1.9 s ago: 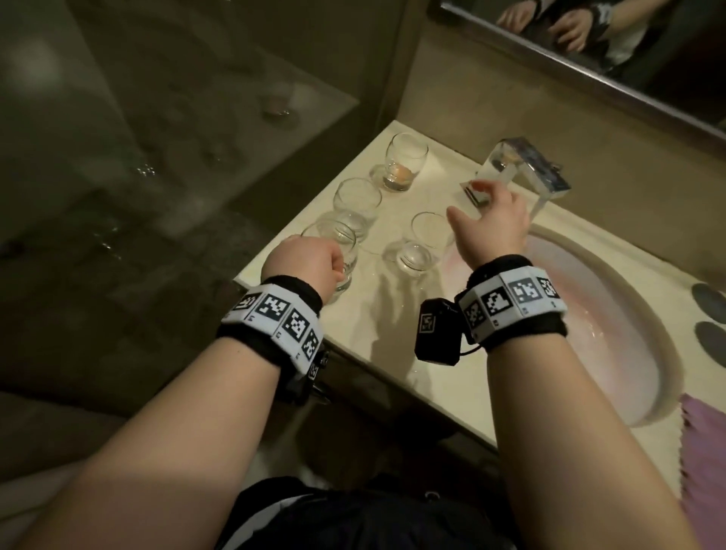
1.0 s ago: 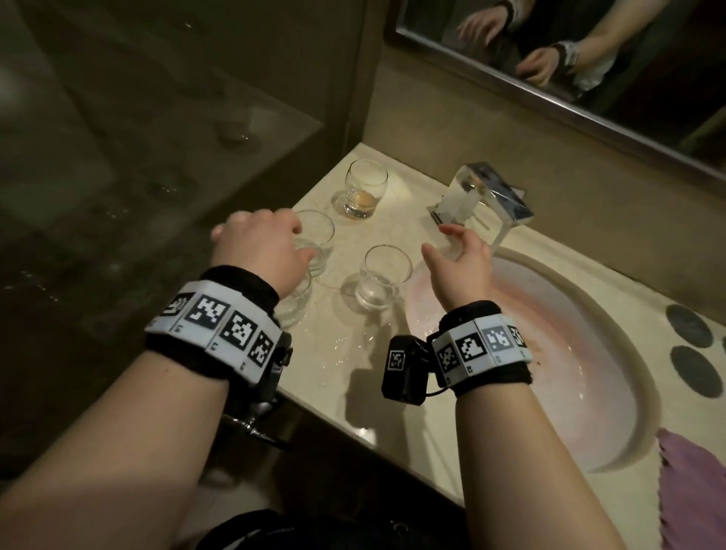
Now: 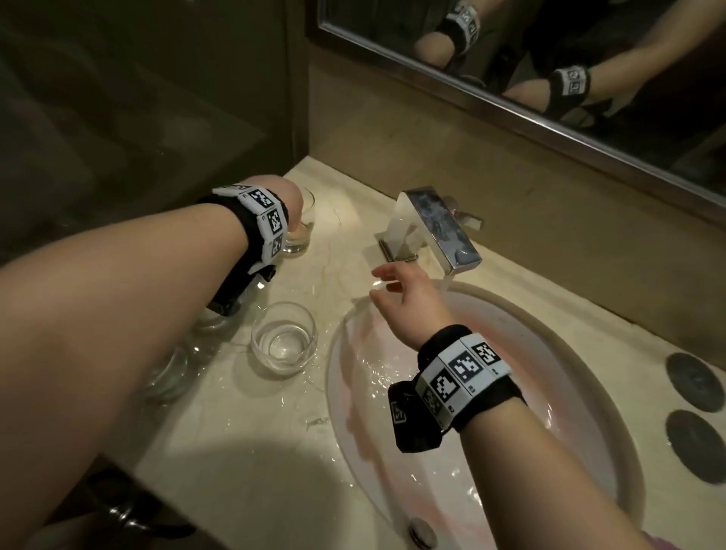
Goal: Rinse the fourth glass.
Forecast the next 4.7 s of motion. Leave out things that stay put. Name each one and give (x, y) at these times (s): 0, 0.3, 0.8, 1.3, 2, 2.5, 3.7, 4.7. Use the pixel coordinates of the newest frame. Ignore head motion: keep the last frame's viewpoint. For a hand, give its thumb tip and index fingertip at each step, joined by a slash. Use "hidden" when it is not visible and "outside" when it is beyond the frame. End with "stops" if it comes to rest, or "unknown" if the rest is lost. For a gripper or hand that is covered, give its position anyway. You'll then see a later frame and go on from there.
clear drinking glass: (297, 222) (338, 197) (452, 315) (437, 296) (442, 294) hidden (456, 295) (445, 296)
left hand: (289, 226)/(285, 222) (328, 203)/(327, 209) (442, 319)/(467, 291) (406, 322)/(403, 296) (403, 317)/(398, 306) (416, 322)/(415, 316) (437, 293)/(438, 286) (437, 293)/(435, 282)
right hand: (371, 287)/(371, 268) (361, 289)/(387, 245) (411, 338)/(450, 295) (422, 325)/(448, 282) (431, 320)/(451, 271) (474, 355)/(463, 304) (448, 313)/(460, 275) (450, 284)/(449, 282)

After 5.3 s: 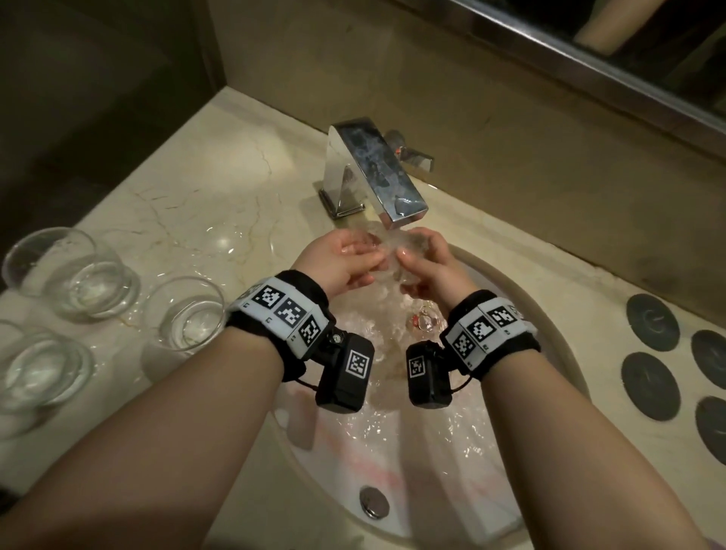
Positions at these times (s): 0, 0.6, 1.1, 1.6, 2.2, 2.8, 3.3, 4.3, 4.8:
clear drinking glass: (389, 252) (384, 249) (384, 252) (389, 255) (381, 251) (382, 255) (382, 257) (394, 252) (406, 279)
left hand: (384, 253)/(377, 237) (381, 253)/(374, 239) (370, 245)/(369, 242) (377, 252)/(375, 244) (371, 256)/(367, 242) (372, 256)/(368, 245) (387, 278)/(390, 272) (380, 285)/(357, 229) (368, 290)/(359, 269)
right hand: (393, 249)/(400, 236) (389, 249)/(400, 230) (380, 271)/(400, 232) (400, 238)/(403, 245) (385, 248)/(390, 245) (396, 226)/(387, 251) (369, 297)/(388, 237) (378, 287)/(406, 237) (405, 312)/(413, 239)

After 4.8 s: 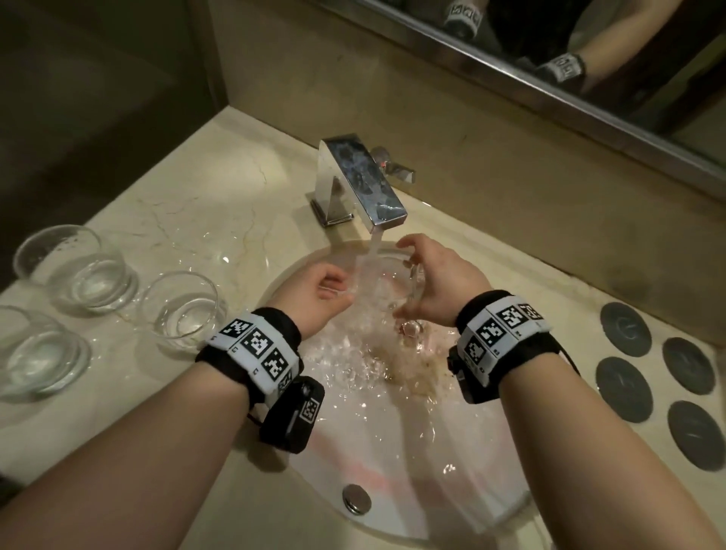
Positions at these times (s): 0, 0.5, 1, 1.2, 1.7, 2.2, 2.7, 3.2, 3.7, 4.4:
clear drinking glass: (389, 281) (362, 253) (364, 249) (367, 262) (370, 266) (380, 267) (389, 279) (351, 249) (378, 261) (377, 270)
left hand: (354, 291)/(347, 272) (347, 282)/(341, 263) (338, 263)/(344, 255) (357, 268)/(362, 267) (355, 286)/(337, 244) (357, 285)/(340, 243) (352, 293)/(339, 267) (333, 290)/(333, 293) (369, 271)/(368, 273) (360, 276)/(359, 276)
right hand: (389, 312)/(397, 244) (355, 279)/(383, 230) (359, 268)/(380, 238) (358, 298)/(378, 240) (359, 302)/(379, 250) (368, 303)/(385, 248) (375, 301)/(398, 248) (339, 268)/(363, 235) (365, 304)/(385, 253) (426, 238)/(429, 186)

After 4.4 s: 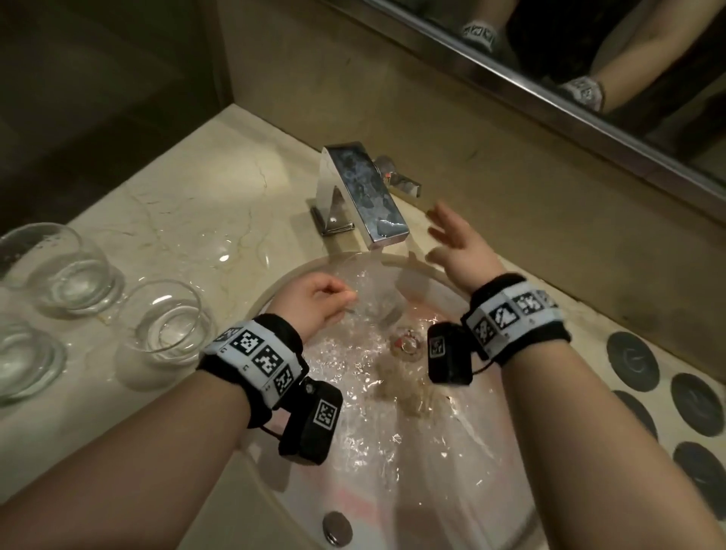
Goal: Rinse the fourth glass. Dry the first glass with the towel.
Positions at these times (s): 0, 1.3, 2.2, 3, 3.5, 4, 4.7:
clear drinking glass: (372, 293) (358, 428) outside outside outside outside hidden
left hand: (356, 292)/(355, 292) (337, 361)/(343, 343) outside/(9, 437) outside (171, 470)/(196, 477) outside outside
right hand: (428, 256)/(435, 201) (419, 344)/(374, 288) (111, 473)/(187, 374) (95, 465)/(171, 363) (240, 462)/(275, 401) outside outside

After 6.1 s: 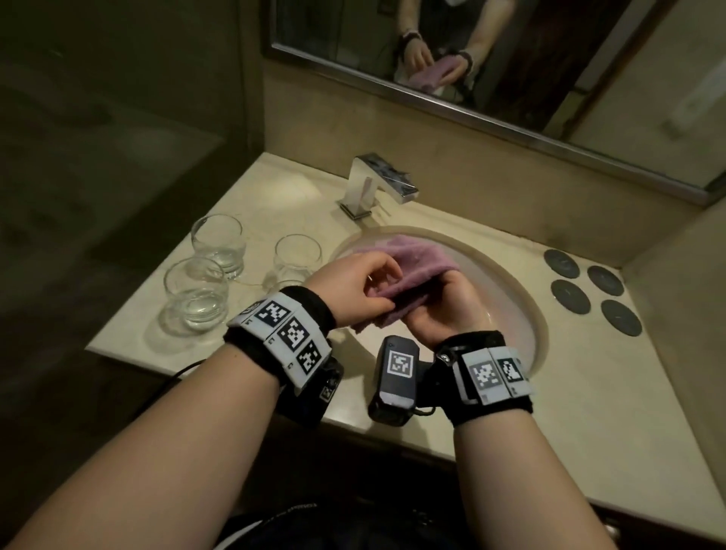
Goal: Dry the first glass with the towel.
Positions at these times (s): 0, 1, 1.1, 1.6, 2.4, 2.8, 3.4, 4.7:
clear drinking glass: hidden (312, 305) (332, 302) (467, 256) (517, 219) (505, 208) (524, 202) (507, 179)
purple towel: (406, 270) (422, 292) (428, 292) (461, 294) (482, 255) (487, 219) (492, 235) (475, 236)
left hand: (394, 301)/(401, 279) (318, 316)/(307, 318) (338, 305)/(331, 311) (449, 250)/(455, 256) (509, 233)/(504, 236) (487, 188)/(493, 203) (502, 193)/(511, 208) (489, 156)/(460, 173)
right hand: (414, 263)/(386, 244) (458, 284)/(423, 275) (470, 277)/(433, 273) (521, 283)/(493, 270) (516, 205)/(498, 210) (517, 196)/(507, 191) (532, 184)/(516, 184) (526, 169)/(487, 186)

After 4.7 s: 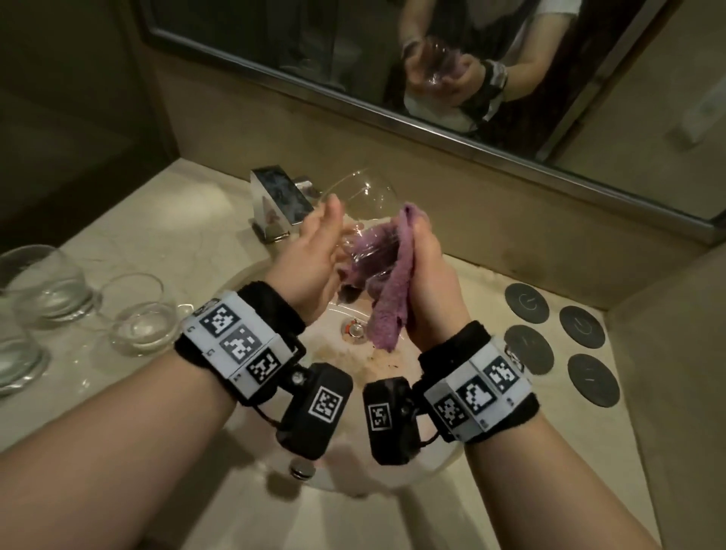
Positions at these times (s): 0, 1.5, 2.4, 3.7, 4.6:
clear drinking glass: (365, 221) (329, 232) (341, 245) (335, 242) (325, 266)
purple towel: (391, 276) (376, 233) (383, 250) (421, 217) (345, 247)
left hand: (339, 188)/(344, 201) (303, 174)/(352, 221) (317, 185)/(374, 225) (316, 190)/(354, 226) (302, 213)/(354, 233)
right hand: (408, 204)/(376, 220) (380, 163)/(349, 185) (374, 186)/(335, 210) (437, 192)/(404, 175) (391, 187)/(381, 180)

